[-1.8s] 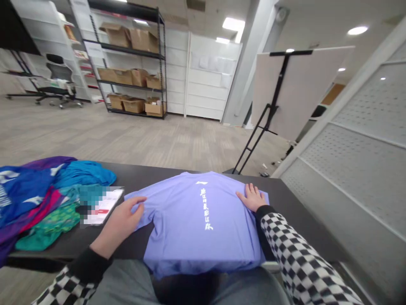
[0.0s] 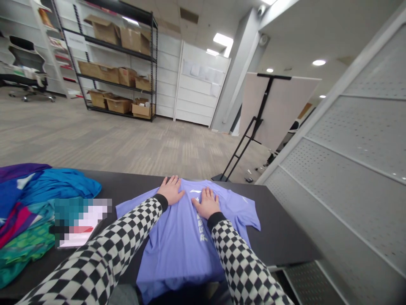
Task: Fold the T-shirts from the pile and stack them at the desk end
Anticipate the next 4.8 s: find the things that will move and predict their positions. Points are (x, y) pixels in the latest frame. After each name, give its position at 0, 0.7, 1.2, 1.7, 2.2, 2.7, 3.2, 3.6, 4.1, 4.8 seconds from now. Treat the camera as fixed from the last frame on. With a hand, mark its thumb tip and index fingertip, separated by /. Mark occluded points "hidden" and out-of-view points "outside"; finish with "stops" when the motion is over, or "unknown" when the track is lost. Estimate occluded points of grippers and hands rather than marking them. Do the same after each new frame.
lavender T-shirt with white print: (192, 227) (196, 228) (196, 228) (194, 225) (194, 226) (199, 224) (200, 228) (201, 234) stops
left hand: (184, 190)/(181, 179) (172, 201)/(171, 188) (177, 201)/(175, 186) (193, 193)/(190, 182) (195, 194)/(190, 181) (143, 203)/(147, 194) (145, 213)/(146, 198) (148, 216)/(151, 205) (147, 253)/(146, 258) (141, 258)/(140, 262)
right hand: (194, 198)/(203, 188) (234, 200)/(238, 194) (232, 199)/(236, 191) (205, 190)/(207, 182) (203, 190)/(207, 181) (178, 221)/(181, 203) (164, 239)/(172, 213) unknown

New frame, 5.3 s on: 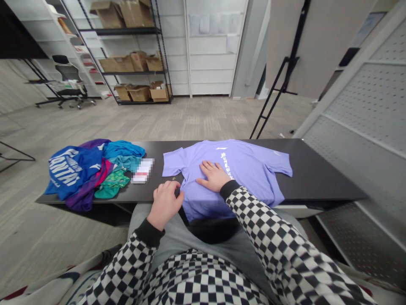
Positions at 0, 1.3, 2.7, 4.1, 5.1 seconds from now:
left hand: (180, 191)/(180, 188) (174, 212)/(178, 210) (194, 194)/(196, 187) (194, 195)/(198, 187) (189, 158)/(185, 153)
right hand: (196, 179)/(200, 165) (198, 179)/(199, 166) (283, 194)/(284, 198) (259, 181)/(260, 171) (278, 166)/(281, 162)

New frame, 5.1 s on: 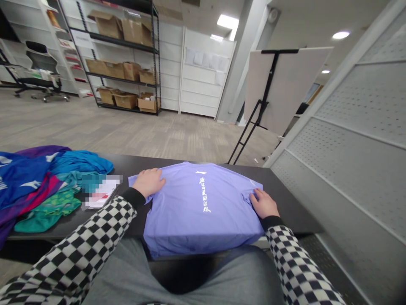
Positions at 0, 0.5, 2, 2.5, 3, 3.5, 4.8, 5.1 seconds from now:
lavender T-shirt with white print: (200, 204) (200, 205) (199, 202) (200, 201) (203, 199) (204, 196) (204, 204) (205, 205)
left hand: (164, 179)/(162, 173) (190, 176)/(186, 166) (241, 187)/(240, 179) (244, 188)/(242, 178) (249, 187)/(250, 180) (254, 190)/(260, 185) (181, 179)/(181, 169) (189, 173)/(189, 164)

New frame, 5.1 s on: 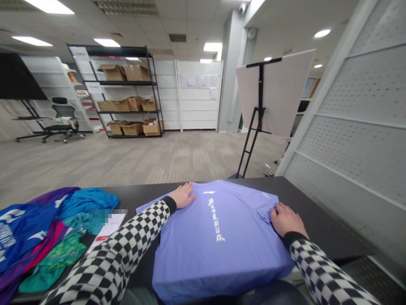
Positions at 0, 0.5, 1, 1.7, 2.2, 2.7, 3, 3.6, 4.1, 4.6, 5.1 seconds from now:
lavender T-shirt with white print: (216, 232) (208, 232) (208, 233) (220, 226) (216, 228) (211, 226) (213, 233) (215, 230) (212, 232) (198, 241) (200, 239)
left hand: (195, 195)/(194, 185) (191, 193)/(190, 183) (145, 229)/(146, 217) (153, 225)/(158, 214) (152, 226)/(154, 214) (150, 226)/(151, 214) (142, 224)/(144, 217) (143, 224)/(146, 217) stops
right hand: (273, 209)/(275, 204) (273, 209)/(272, 206) (284, 206)/(283, 201) (273, 210)/(274, 207) (274, 211)/(273, 207) (274, 210)/(274, 211) (276, 207)/(279, 206) (272, 197)/(274, 199) (239, 176)/(238, 174) (177, 204)/(180, 203) (215, 212)/(216, 212)

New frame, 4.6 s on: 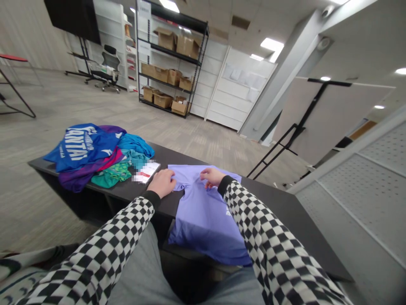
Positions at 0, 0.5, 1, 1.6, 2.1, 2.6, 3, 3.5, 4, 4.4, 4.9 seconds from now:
lavender T-shirt with white print: (209, 208) (212, 208) (208, 212) (211, 208) (217, 209) (215, 206) (213, 204) (213, 207) (216, 208) (218, 211) (217, 211)
left hand: (172, 179)/(174, 176) (172, 179)/(174, 176) (173, 179)/(174, 176) (172, 179)/(174, 175) (211, 193)/(213, 187) (208, 195)/(211, 190) (209, 195)/(212, 189) (208, 194)/(210, 187) (243, 251)/(246, 253) (248, 256)/(245, 258) (238, 242)/(229, 250)
right hand: (201, 176)/(202, 176) (230, 195)/(230, 195) (222, 208)/(219, 206) (236, 229)/(233, 214) (241, 187)/(236, 180) (246, 182)/(241, 181) (248, 182)/(243, 176) (267, 255)/(269, 260) (263, 249)/(263, 253) (246, 266)/(240, 262) (251, 222)/(243, 215)

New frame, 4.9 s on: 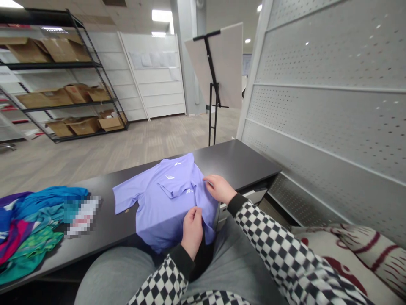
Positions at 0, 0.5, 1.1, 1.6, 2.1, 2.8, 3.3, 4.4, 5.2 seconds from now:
lavender T-shirt with white print: (173, 198) (173, 196) (173, 197) (174, 198) (175, 198) (173, 196) (175, 188) (173, 193) (171, 195)
left hand: (202, 207)/(201, 218) (203, 212)/(203, 219) (149, 181)/(149, 175) (149, 181)/(149, 175) (148, 181)/(148, 175) (150, 184)/(145, 176) (169, 180)/(171, 174) (156, 175)/(156, 177) (153, 169)/(149, 165)
right hand: (207, 184)/(201, 183) (205, 176)/(199, 174) (197, 167)/(198, 168) (204, 165)/(205, 167) (201, 162)/(202, 165) (186, 166)/(189, 157) (182, 163)/(181, 157) (185, 163)/(184, 158) (182, 165)/(185, 156)

